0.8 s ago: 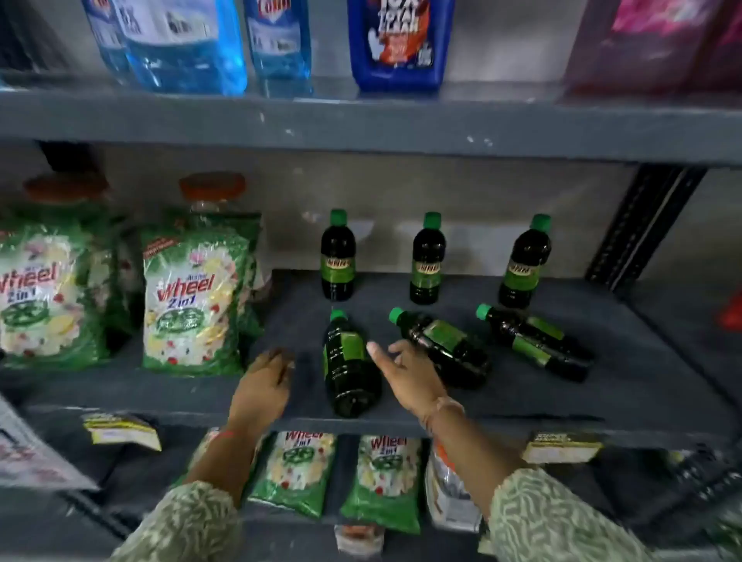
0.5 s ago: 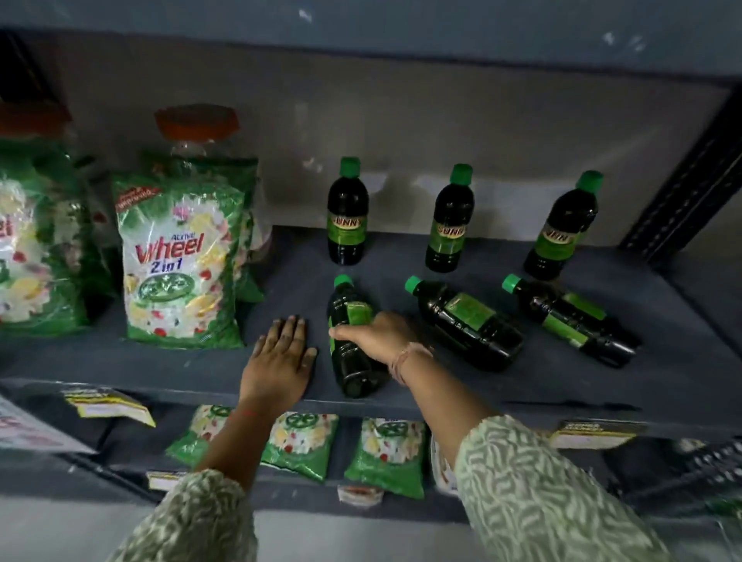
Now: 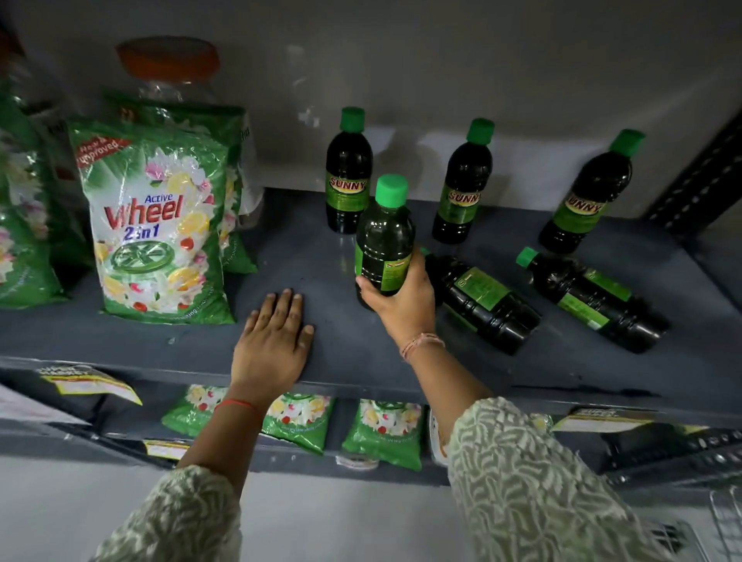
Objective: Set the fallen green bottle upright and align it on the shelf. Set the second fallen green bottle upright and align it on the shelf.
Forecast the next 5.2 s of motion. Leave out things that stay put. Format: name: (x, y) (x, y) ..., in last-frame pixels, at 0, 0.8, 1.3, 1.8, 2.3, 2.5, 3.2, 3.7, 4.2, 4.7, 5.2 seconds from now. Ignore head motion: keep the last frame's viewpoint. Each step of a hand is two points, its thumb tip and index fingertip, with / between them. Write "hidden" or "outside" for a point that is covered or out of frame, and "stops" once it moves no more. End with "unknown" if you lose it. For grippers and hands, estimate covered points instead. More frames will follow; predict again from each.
dark Sunny bottle with green cap: (384, 242) (381, 239) (382, 243) (385, 259) (386, 299) (386, 306) stops
dark Sunny bottle with green cap: (480, 299) (480, 299) (480, 299) (480, 299) (480, 299) (480, 299) (480, 253) (478, 254) (475, 253) (478, 254) (487, 308)
left hand: (308, 327)/(296, 290) (310, 323)/(297, 287) (310, 323)/(297, 288) (312, 321)/(303, 287) (312, 322)/(304, 290) (319, 320)/(309, 290) (323, 321)/(313, 290) (324, 321)/(314, 289) (325, 320)/(315, 289) (325, 320)/(315, 289) (329, 334)/(320, 301)
right hand: (357, 279)/(398, 247) (361, 295)/(398, 259) (373, 301)/(396, 266) (366, 318)/(392, 289) (367, 369)/(394, 330) (420, 335)/(470, 280) (437, 288)/(494, 267) (452, 311)/(487, 278) (444, 311)/(488, 277) (440, 312)/(482, 274) (448, 369)/(483, 331)

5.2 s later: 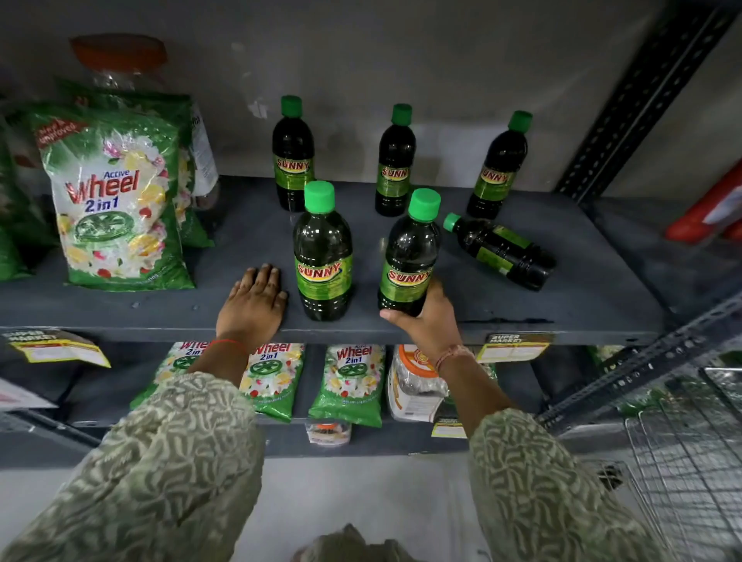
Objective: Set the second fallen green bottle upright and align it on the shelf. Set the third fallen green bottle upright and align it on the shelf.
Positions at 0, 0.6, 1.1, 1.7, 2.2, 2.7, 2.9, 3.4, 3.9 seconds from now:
dark Sunny bottle with green cap: (501, 250) (489, 244) (490, 226) (485, 218) (484, 218) (486, 222) (481, 226) (492, 259) (493, 263)
left hand: (281, 292)/(273, 266) (286, 295)/(278, 268) (286, 294)/(279, 267) (284, 294)/(277, 268) (284, 294)/(277, 267) (286, 297)/(280, 270) (285, 297)/(280, 271) (284, 295)/(277, 268) (424, 358)/(379, 315)
right hand: (383, 310)/(412, 280) (475, 263)/(516, 222) (467, 243)/(506, 232) (446, 254)/(497, 231) (455, 265)/(487, 248) (443, 269)/(496, 246) (453, 276)/(489, 252) (468, 316)/(487, 282) (458, 324)/(497, 282)

